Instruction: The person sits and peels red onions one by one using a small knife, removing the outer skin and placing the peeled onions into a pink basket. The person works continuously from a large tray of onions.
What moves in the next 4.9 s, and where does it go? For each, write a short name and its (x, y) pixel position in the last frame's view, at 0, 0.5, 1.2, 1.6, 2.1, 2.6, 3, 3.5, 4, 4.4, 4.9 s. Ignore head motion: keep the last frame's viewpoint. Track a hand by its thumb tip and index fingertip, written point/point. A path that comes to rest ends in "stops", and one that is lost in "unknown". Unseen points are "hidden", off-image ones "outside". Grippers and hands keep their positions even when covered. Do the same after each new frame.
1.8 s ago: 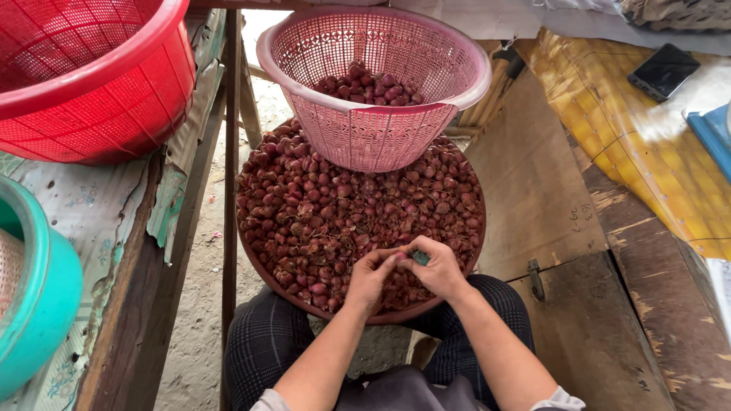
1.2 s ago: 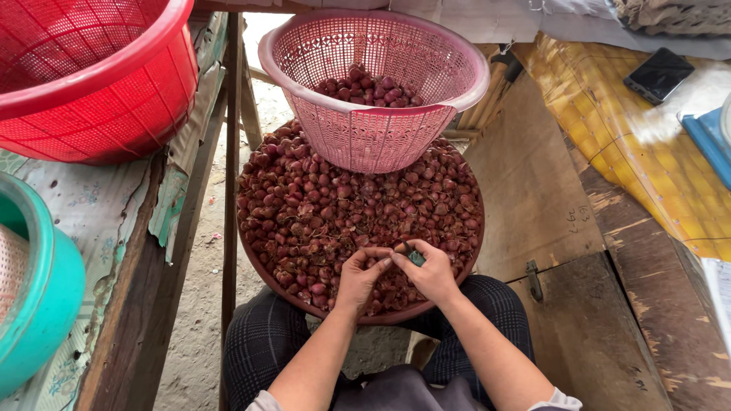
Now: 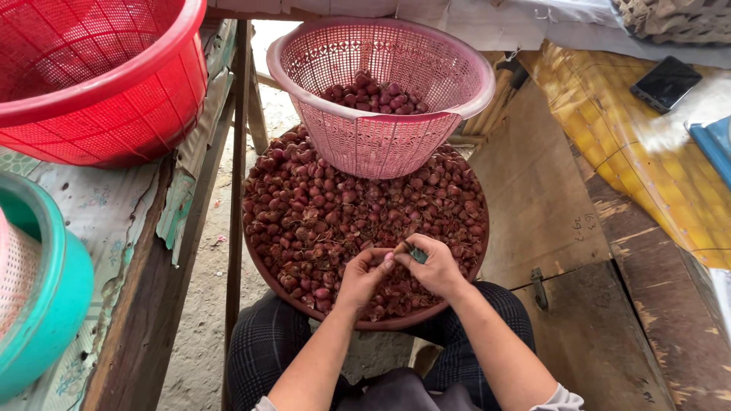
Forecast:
small knife with teal handle: (417, 255) (406, 262) (428, 256) (409, 287) (472, 75) (431, 267) (425, 262) (423, 258) (416, 259) (407, 264) (417, 266)
left hand: (392, 259)/(393, 252) (391, 262)/(387, 255) (388, 259)/(390, 249) (407, 265)/(404, 250) (400, 282)/(401, 271) (387, 276)/(388, 267) (399, 266)/(402, 259) (393, 264)/(393, 257) (395, 269)/(394, 255) stops
right hand: (396, 257)/(396, 246) (399, 263)/(397, 247) (414, 253)/(411, 246) (410, 259)/(393, 260) (477, 37)/(461, 32) (425, 269)/(430, 256) (404, 268)/(405, 261) (406, 261)/(405, 251) (409, 263)/(404, 254) (408, 264)/(400, 258) (400, 264)/(403, 257)

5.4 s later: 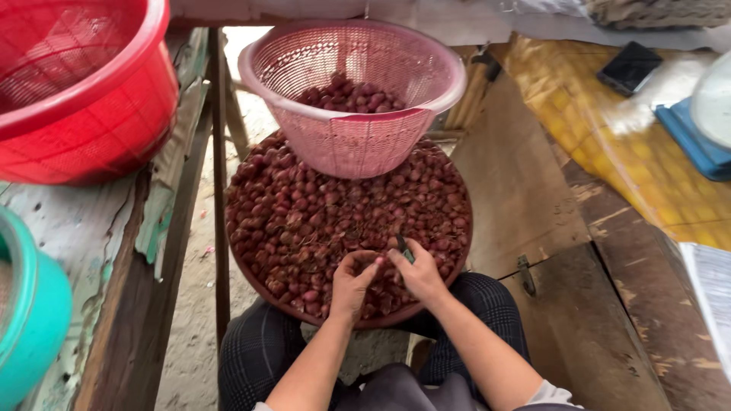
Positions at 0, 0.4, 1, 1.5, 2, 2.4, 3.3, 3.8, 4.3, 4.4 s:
small knife with teal handle: (405, 251) (412, 250) (396, 265) (397, 260) (398, 265) (433, 226) (398, 264) stops
right hand: (390, 252)/(392, 252) (392, 250)/(393, 251) (389, 265)/(384, 255) (396, 264)/(386, 247) (391, 267)/(384, 261) (422, 230)/(426, 219) (380, 265)/(383, 255) (392, 260)/(383, 248) (392, 262)/(382, 248) (389, 266)/(380, 251)

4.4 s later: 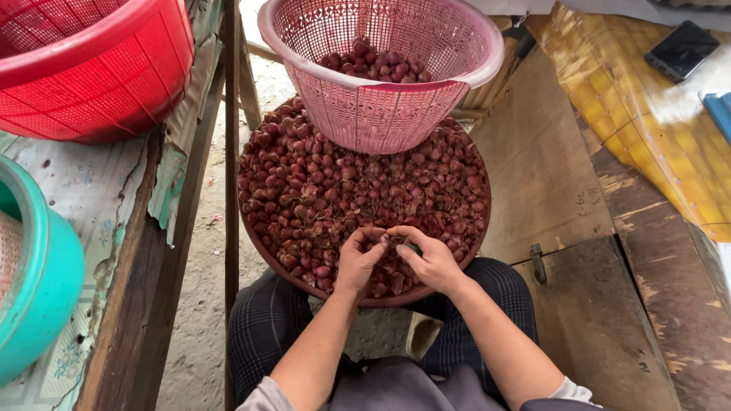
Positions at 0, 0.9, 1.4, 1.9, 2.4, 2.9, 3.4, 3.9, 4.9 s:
small knife with teal handle: (409, 247) (415, 252) (425, 239) (440, 232) (472, 202) (466, 236) (428, 235) (416, 230) (406, 246)
small red onion: hidden hidden hidden hidden hidden hidden (398, 229) (392, 241) (382, 237)
left hand: (385, 241)/(382, 231) (380, 239)/(381, 227) (379, 238)/(378, 230) (385, 229)/(383, 217) (392, 256)/(398, 250) (407, 250)/(409, 241) (393, 235)/(392, 231) (389, 242)/(391, 234) (382, 239)/(379, 232)
right hand: (401, 245)/(392, 230) (410, 237)/(402, 223) (410, 238)/(411, 222) (439, 192)/(420, 185) (456, 197)/(460, 182) (445, 233)/(449, 224) (411, 237)/(408, 222) (398, 229)/(398, 233) (396, 246)/(389, 232)

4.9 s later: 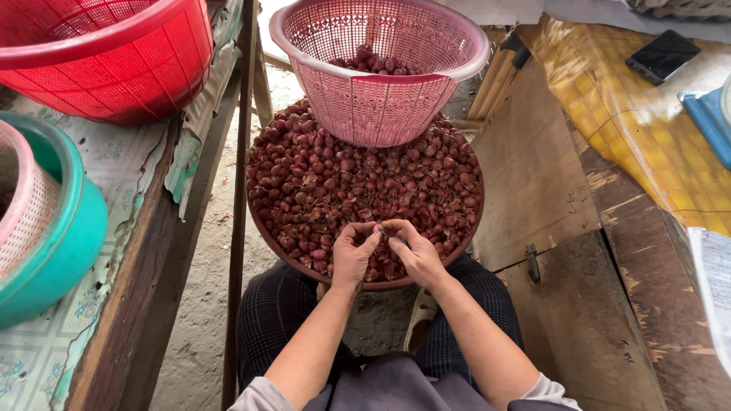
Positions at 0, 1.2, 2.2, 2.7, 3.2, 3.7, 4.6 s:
small knife with teal handle: (400, 239) (434, 171) (389, 232) (410, 244) (398, 240) (399, 241) (393, 238)
left hand: (378, 232)/(375, 226) (378, 233)/(379, 236) (364, 224)/(367, 220) (372, 227)/(375, 221) (380, 235)/(377, 229) stops
right hand: (391, 238)/(385, 225) (421, 167)/(424, 154) (372, 228)/(374, 213) (401, 223)/(392, 214) (392, 241)/(387, 225) (394, 241)/(390, 239) (397, 240)/(388, 232)

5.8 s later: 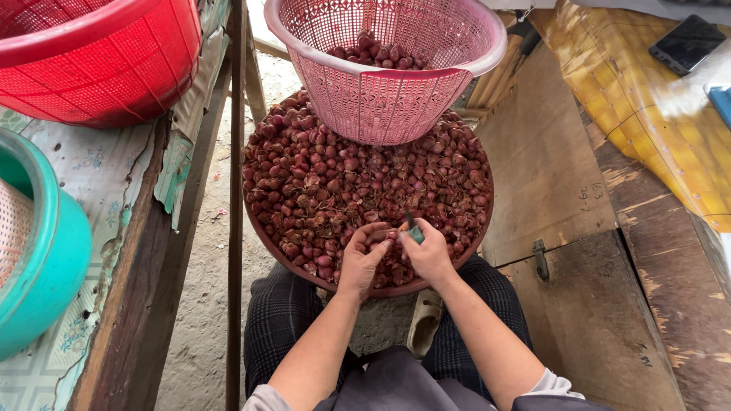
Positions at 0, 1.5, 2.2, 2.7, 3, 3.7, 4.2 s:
small knife with teal handle: (415, 231) (403, 246) (397, 236) (407, 248) (434, 220) (447, 236) (430, 232)
left hand: (389, 243)/(385, 225) (381, 230)/(380, 218) (381, 228)/(384, 221) (391, 230)/(390, 215) (368, 216)/(364, 204) (383, 250)/(387, 247) (396, 243)/(396, 237)
right hand: (401, 232)/(402, 231) (402, 236)/(396, 217) (390, 234)/(388, 228) (409, 219)/(394, 222) (430, 177)/(413, 192) (437, 239)/(445, 225) (426, 237)/(431, 222)

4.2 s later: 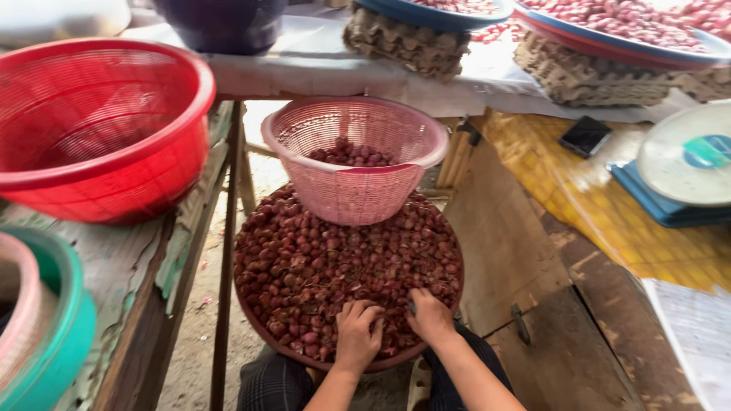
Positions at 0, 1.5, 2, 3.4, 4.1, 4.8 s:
small knife with teal handle: (412, 307) (396, 306) (405, 296) (403, 299) (387, 305) (395, 317)
left hand: (380, 320)/(380, 314) (373, 305)/(373, 303) (371, 308)/(372, 304) (375, 307)/(379, 301) (371, 312)/(368, 297) (376, 314)/(380, 304)
right hand: (408, 312)/(412, 297) (380, 311)/(375, 305) (388, 302)/(388, 291) (386, 303)/(385, 299) (390, 309)/(381, 293) (387, 318)/(379, 306)

